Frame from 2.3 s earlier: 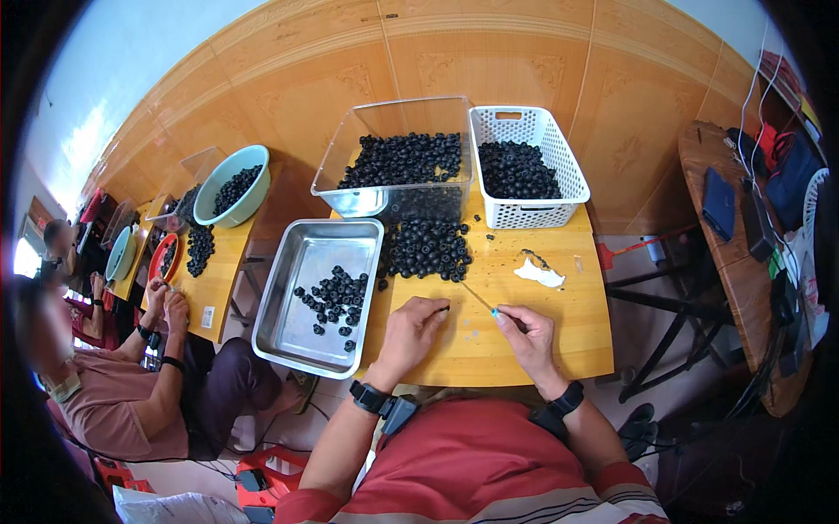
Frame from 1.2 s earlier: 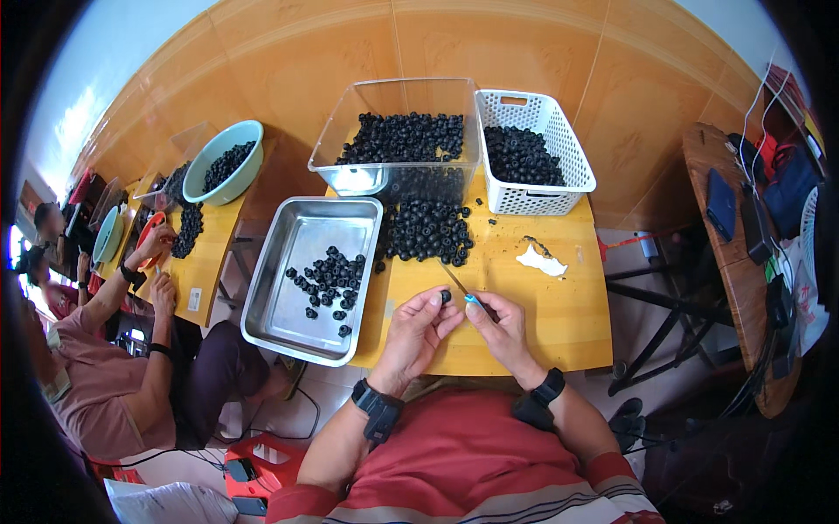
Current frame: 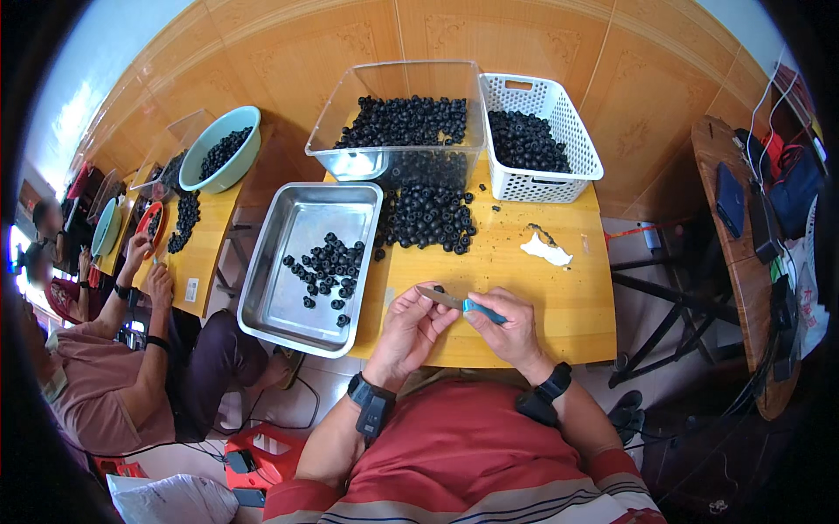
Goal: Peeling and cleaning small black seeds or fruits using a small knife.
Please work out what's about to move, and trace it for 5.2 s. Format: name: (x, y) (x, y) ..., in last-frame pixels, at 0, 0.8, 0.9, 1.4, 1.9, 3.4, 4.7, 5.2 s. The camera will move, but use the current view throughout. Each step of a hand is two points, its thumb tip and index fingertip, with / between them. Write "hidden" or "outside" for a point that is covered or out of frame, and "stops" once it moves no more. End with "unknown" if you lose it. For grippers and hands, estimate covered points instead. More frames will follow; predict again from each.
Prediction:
small knife with blue handle: (464, 305) (464, 295) (462, 300) (469, 296) (469, 295) (474, 289) (455, 312) (466, 297)
small black fruit: (438, 291) (416, 303) (417, 302) (386, 296) hidden hidden hidden hidden
small black fruit: hidden hidden hidden hidden hidden (418, 288) (416, 296) (411, 307)
left hand: (426, 294)/(437, 287) (405, 300)/(417, 298) (406, 300)/(416, 298) (376, 299)/(378, 293) (391, 280)/(393, 262) (411, 293)/(416, 281) (405, 300)/(413, 292) (400, 308)/(410, 302)
right hand: (466, 314)/(471, 296) (470, 305)/(471, 291) (467, 309)/(468, 294) (472, 307)/(472, 294) (474, 302)/(473, 294) (478, 298)/(476, 289) (459, 321)/(462, 304) (471, 305)/(473, 295)

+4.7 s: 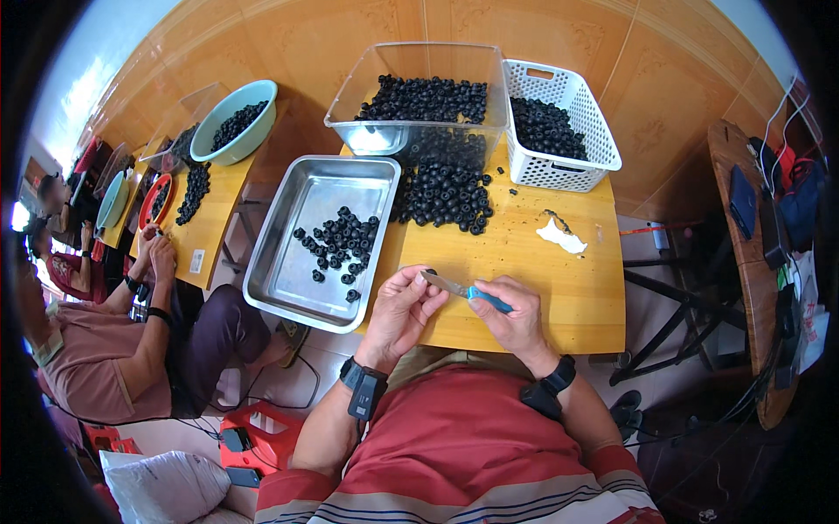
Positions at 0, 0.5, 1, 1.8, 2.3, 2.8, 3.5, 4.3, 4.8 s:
small knife with blue handle: (468, 292) (480, 277) (485, 274) (504, 263) (504, 263) (498, 267) (481, 278) (478, 285) (476, 289)
small black fruit: (430, 274) (425, 284) (368, 273) hidden hidden hidden hidden hidden hidden
small black fruit: hidden hidden hidden hidden (458, 240) (462, 253) (450, 254) (445, 261) (439, 268)
left hand: (418, 277)/(426, 269) (414, 284)/(425, 278) (361, 280)/(360, 268) (461, 237)/(458, 231) (457, 249)/(459, 232) (462, 261)/(464, 247) (436, 259)/(441, 253) (435, 268)/(440, 256) (429, 275)/(436, 263)
right hand: (472, 302)/(476, 285) (485, 286)/(487, 276) (488, 284)/(488, 275) (509, 270)/(502, 265) (509, 270)/(501, 265) (503, 274)/(498, 267) (485, 287)/(486, 277) (482, 294)/(489, 277) (478, 299)/(487, 280)

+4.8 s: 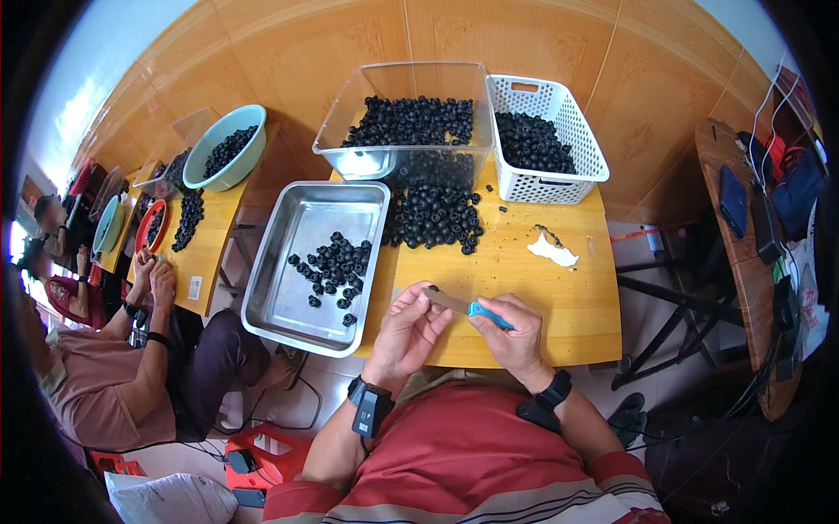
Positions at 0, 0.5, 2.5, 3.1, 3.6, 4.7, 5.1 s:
small knife with blue handle: (469, 308) (488, 287) hidden (497, 284) (479, 299) (476, 304) (474, 306)
small black fruit: (433, 290) (417, 304) hidden hidden hidden hidden hidden
small black fruit: hidden hidden (455, 272) (448, 278) (447, 280) (436, 284) (435, 286)
left hand: (423, 297)/(429, 285) (407, 308)/(413, 296) (456, 279)/(459, 266) (440, 280)/(443, 272) (435, 283)/(440, 276) (427, 290)/(431, 279) (425, 292)/(429, 282)
right hand: (472, 318)/(480, 299) (491, 297)/(496, 286) unknown

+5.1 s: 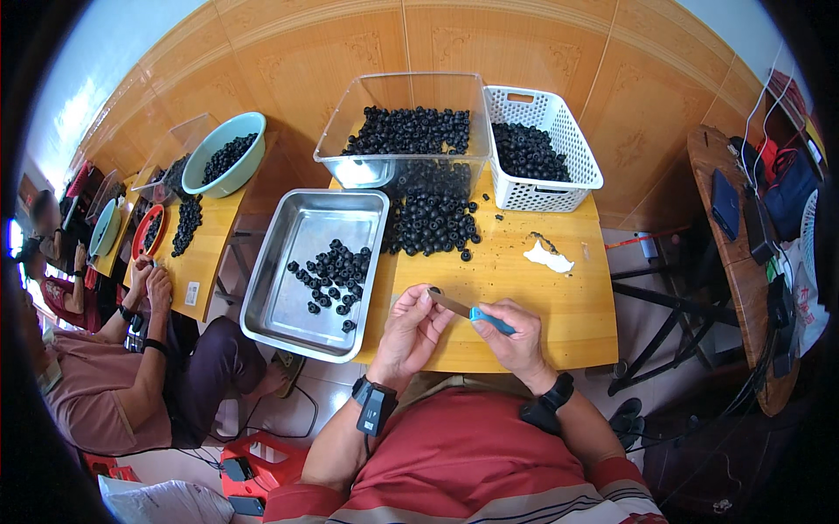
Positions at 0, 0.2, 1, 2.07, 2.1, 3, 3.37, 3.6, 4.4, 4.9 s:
small knife with blue handle: (472, 312) (483, 297) (480, 302) (503, 284) (505, 282) (506, 286) (493, 294) (484, 301) (471, 313) (487, 295)
small black fruit: (434, 292) (432, 306) (418, 306) hidden hidden hidden hidden hidden hidden hidden
small black fruit: hidden hidden hidden hidden hidden (461, 281) (457, 285) (451, 289) (441, 294) (437, 309)
left hand: (424, 298)/(428, 288) (422, 306)/(427, 297) (407, 310)/(416, 301) (433, 288)/(429, 276) (444, 282)/(440, 272) (460, 286)/(462, 275) (453, 287)/(455, 283) (441, 291)/(446, 283) (431, 299)/(437, 291) (424, 308)/(433, 303)
right hand: (475, 323)/(481, 307) (482, 312)/(487, 301) (484, 312)/(485, 303) (506, 297)/(501, 291) (509, 294)/(503, 290) (512, 294)/(503, 290) (498, 302)/(494, 295) (488, 310)/(487, 302) (475, 323)/(480, 306) (490, 305)/(493, 297)

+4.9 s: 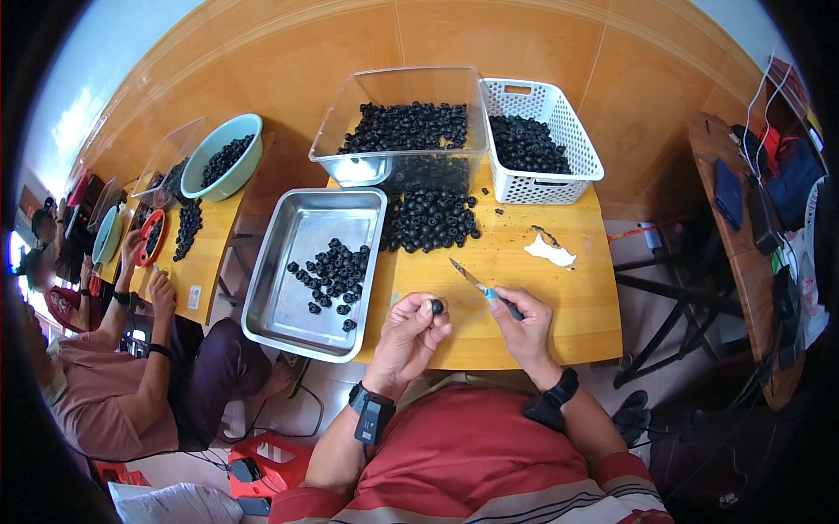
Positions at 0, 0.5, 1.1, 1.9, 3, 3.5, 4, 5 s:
small knife with blue handle: (488, 291) (487, 292) (485, 290) (490, 288) (478, 300) (473, 307) (482, 296) (480, 296)
small black fruit: (437, 307) (407, 309) (340, 291) hidden hidden hidden hidden hidden
small black fruit: hidden hidden hidden hidden (443, 287) (439, 288) (438, 308) hidden
left hand: (424, 306)/(433, 301) (397, 310)/(405, 299) (343, 301)/(338, 288) (430, 262)/(430, 254) (434, 287)/(438, 276) (430, 294)/(435, 282) (428, 307)/(432, 299) (361, 284)/(356, 272)
right hand: (492, 302)/(494, 293) (491, 302)/(492, 292) (489, 301)/(490, 292) (496, 298)/(494, 291) (484, 309)/(484, 299) (479, 316)/(481, 303) (484, 309)/(486, 298) (487, 305)/(486, 298)

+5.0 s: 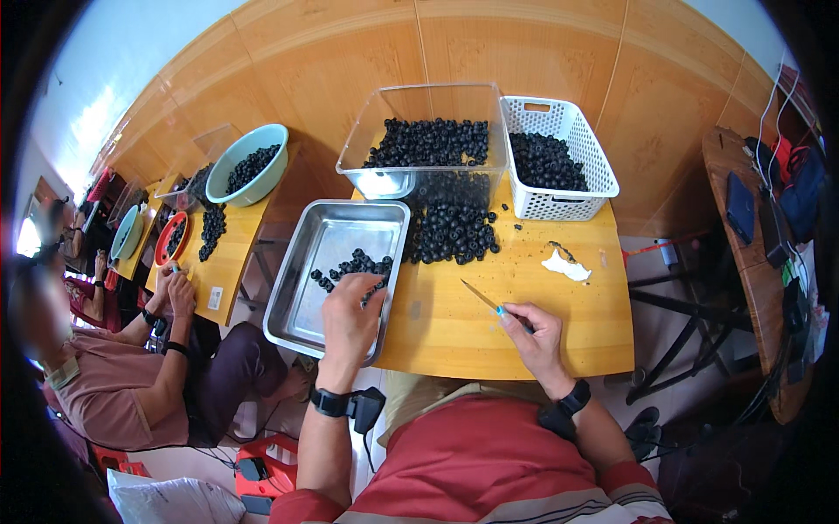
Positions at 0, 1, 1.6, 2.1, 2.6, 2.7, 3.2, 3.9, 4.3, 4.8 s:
small black fruit: hidden (447, 282) (458, 295) (467, 306) (460, 298) (458, 296) (460, 297) (454, 299) (453, 314) (378, 298)
left hand: (384, 293)/(380, 281) (446, 290)/(445, 279) (463, 316)/(467, 305) (465, 314)/(471, 298) (453, 299)/(454, 292) (450, 298)/(451, 291) (449, 300)/(453, 292) (445, 306)/(449, 295) (443, 315)/(448, 306) (379, 309)/(378, 300)

